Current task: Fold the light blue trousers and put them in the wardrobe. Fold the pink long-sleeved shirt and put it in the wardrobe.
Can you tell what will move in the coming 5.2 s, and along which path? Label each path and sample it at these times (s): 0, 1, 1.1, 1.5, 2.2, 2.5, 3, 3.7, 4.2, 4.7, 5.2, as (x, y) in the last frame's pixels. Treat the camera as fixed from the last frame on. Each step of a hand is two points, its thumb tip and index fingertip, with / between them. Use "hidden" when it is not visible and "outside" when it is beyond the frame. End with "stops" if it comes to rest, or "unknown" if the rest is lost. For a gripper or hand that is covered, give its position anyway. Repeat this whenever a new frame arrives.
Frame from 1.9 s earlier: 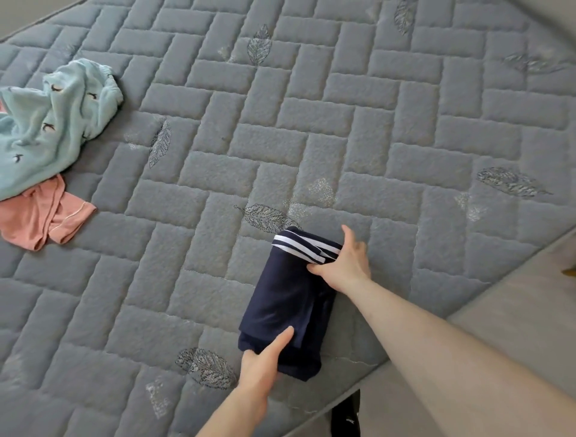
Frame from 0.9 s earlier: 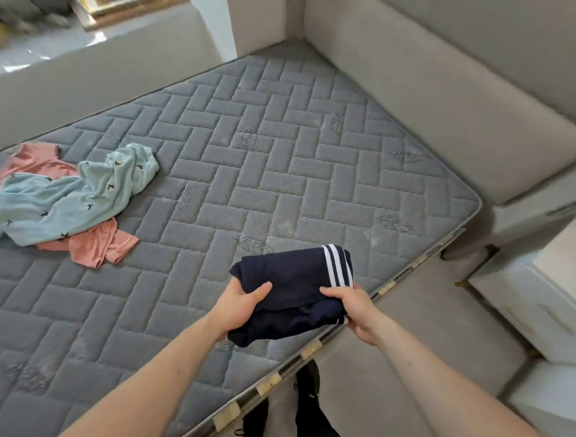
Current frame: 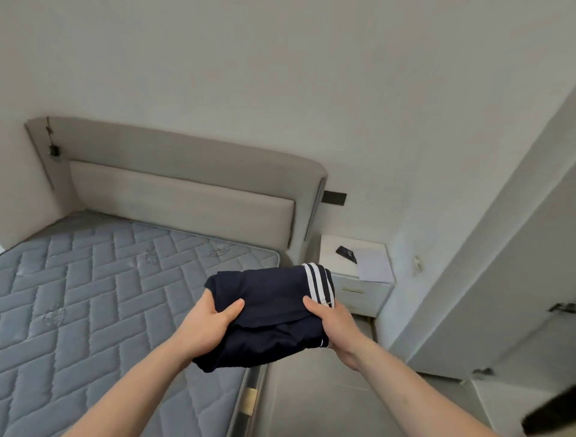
folded navy garment with white stripes: (267, 314) outside outside outside outside outside outside outside hidden hidden hidden
left hand: (242, 298)/(230, 287) outside/(573, 198) outside outside outside outside outside outside (572, 175)/outside (395, 219)/(388, 200) (275, 363)/(239, 331)
right hand: (302, 298)/(301, 294) outside outside outside outside unknown

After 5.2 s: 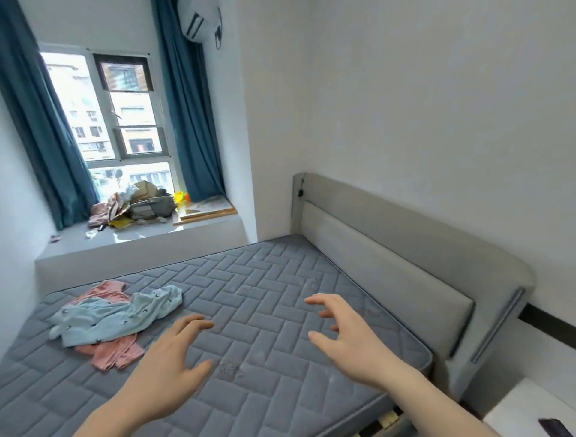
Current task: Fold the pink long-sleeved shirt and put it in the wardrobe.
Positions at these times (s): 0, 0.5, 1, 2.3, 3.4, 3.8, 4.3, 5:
light blue patterned trousers: (115, 316) (115, 316) (115, 316) (115, 316) (110, 320) (111, 327) (113, 333) (76, 325)
left hand: (214, 365)/(218, 329) (97, 389)/(94, 351) (50, 374)/(45, 353) (102, 386)/(82, 373) (116, 376)/(88, 372) (116, 377)/(88, 371) (116, 380)/(88, 369) (92, 399)/(95, 385)
right hand: (310, 331)/(305, 303) (181, 334)/(177, 309) (147, 329)/(144, 314) (142, 367)/(148, 354) (136, 341)/(141, 348) (130, 364)/(142, 345) (136, 364)/(144, 369) (105, 335)/(104, 348)

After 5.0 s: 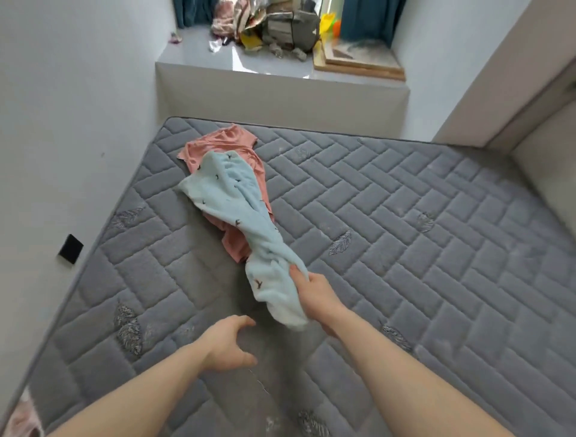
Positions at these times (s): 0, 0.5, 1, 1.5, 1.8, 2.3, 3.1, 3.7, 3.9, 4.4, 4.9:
light blue patterned trousers: (250, 230) (304, 298) outside hidden hidden outside (430, 132) hidden outside (276, 423) (273, 395)
left hand: (258, 359)/(254, 318) (262, 306)/(262, 306) unknown
right hand: (290, 265)/(283, 283) (524, 152)/(446, 185) unknown

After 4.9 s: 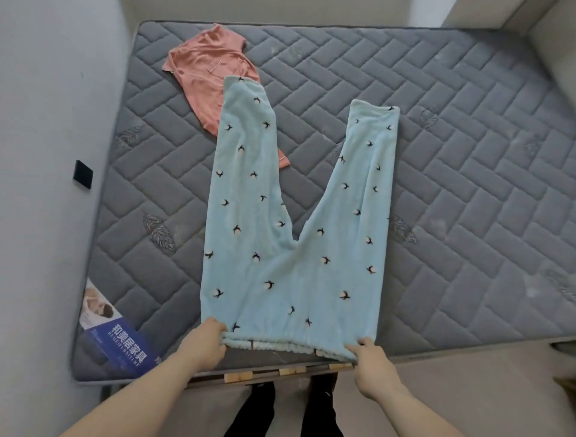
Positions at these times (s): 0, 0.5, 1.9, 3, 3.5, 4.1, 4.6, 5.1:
light blue patterned trousers: (292, 257) (294, 257) (327, 246) (330, 240) (336, 237) (334, 236) (336, 225) (335, 223)
left hand: (225, 342)/(227, 337) (229, 331)/(200, 319) (325, 340)/(343, 331) (293, 302)/(291, 274) (297, 275)/(295, 262) (294, 255)/(289, 226) (285, 254)/(289, 228) (304, 209)/(281, 184)
right hand: (364, 364)/(346, 341) (333, 346)/(331, 322) (352, 315)/(352, 316) (338, 258)/(339, 257) (367, 269)/(368, 267) (327, 221)/(332, 207) (376, 210)/(372, 214) (365, 219)/(370, 220)

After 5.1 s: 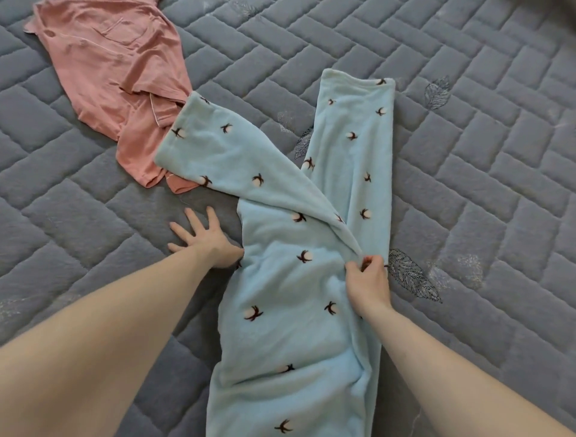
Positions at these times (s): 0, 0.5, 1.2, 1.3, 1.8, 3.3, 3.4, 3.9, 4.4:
light blue patterned trousers: (301, 270) (297, 248) (299, 231) (303, 234) (309, 244) (321, 199) (319, 198) (331, 212) (329, 221)
left hand: (248, 247)/(209, 207) (244, 252)/(198, 191) (248, 254)/(199, 192) (246, 255)/(198, 193) (244, 241)/(201, 186) (281, 206)/(236, 150) (283, 205)/(237, 152) (286, 210)/(238, 150) (285, 212)/(238, 150)
right hand: (350, 263)/(359, 262) (269, 194)/(271, 188) (309, 161)/(305, 158) (355, 153)/(354, 152) (335, 191)/(364, 191) (330, 163)/(353, 160) (325, 183)/(341, 170) (368, 136)/(386, 142) (383, 121)/(399, 127)

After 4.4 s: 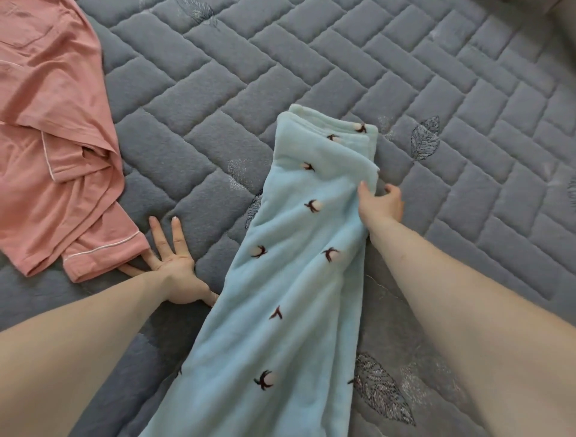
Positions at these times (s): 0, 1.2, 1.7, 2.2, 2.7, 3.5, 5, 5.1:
light blue patterned trousers: (288, 302) outside outside outside outside outside outside outside
left hand: (228, 304)/(169, 216) outside outside outside outside/(168, 432) outside outside outside
right hand: (360, 183)/(379, 187) outside outside outside outside outside outside outside

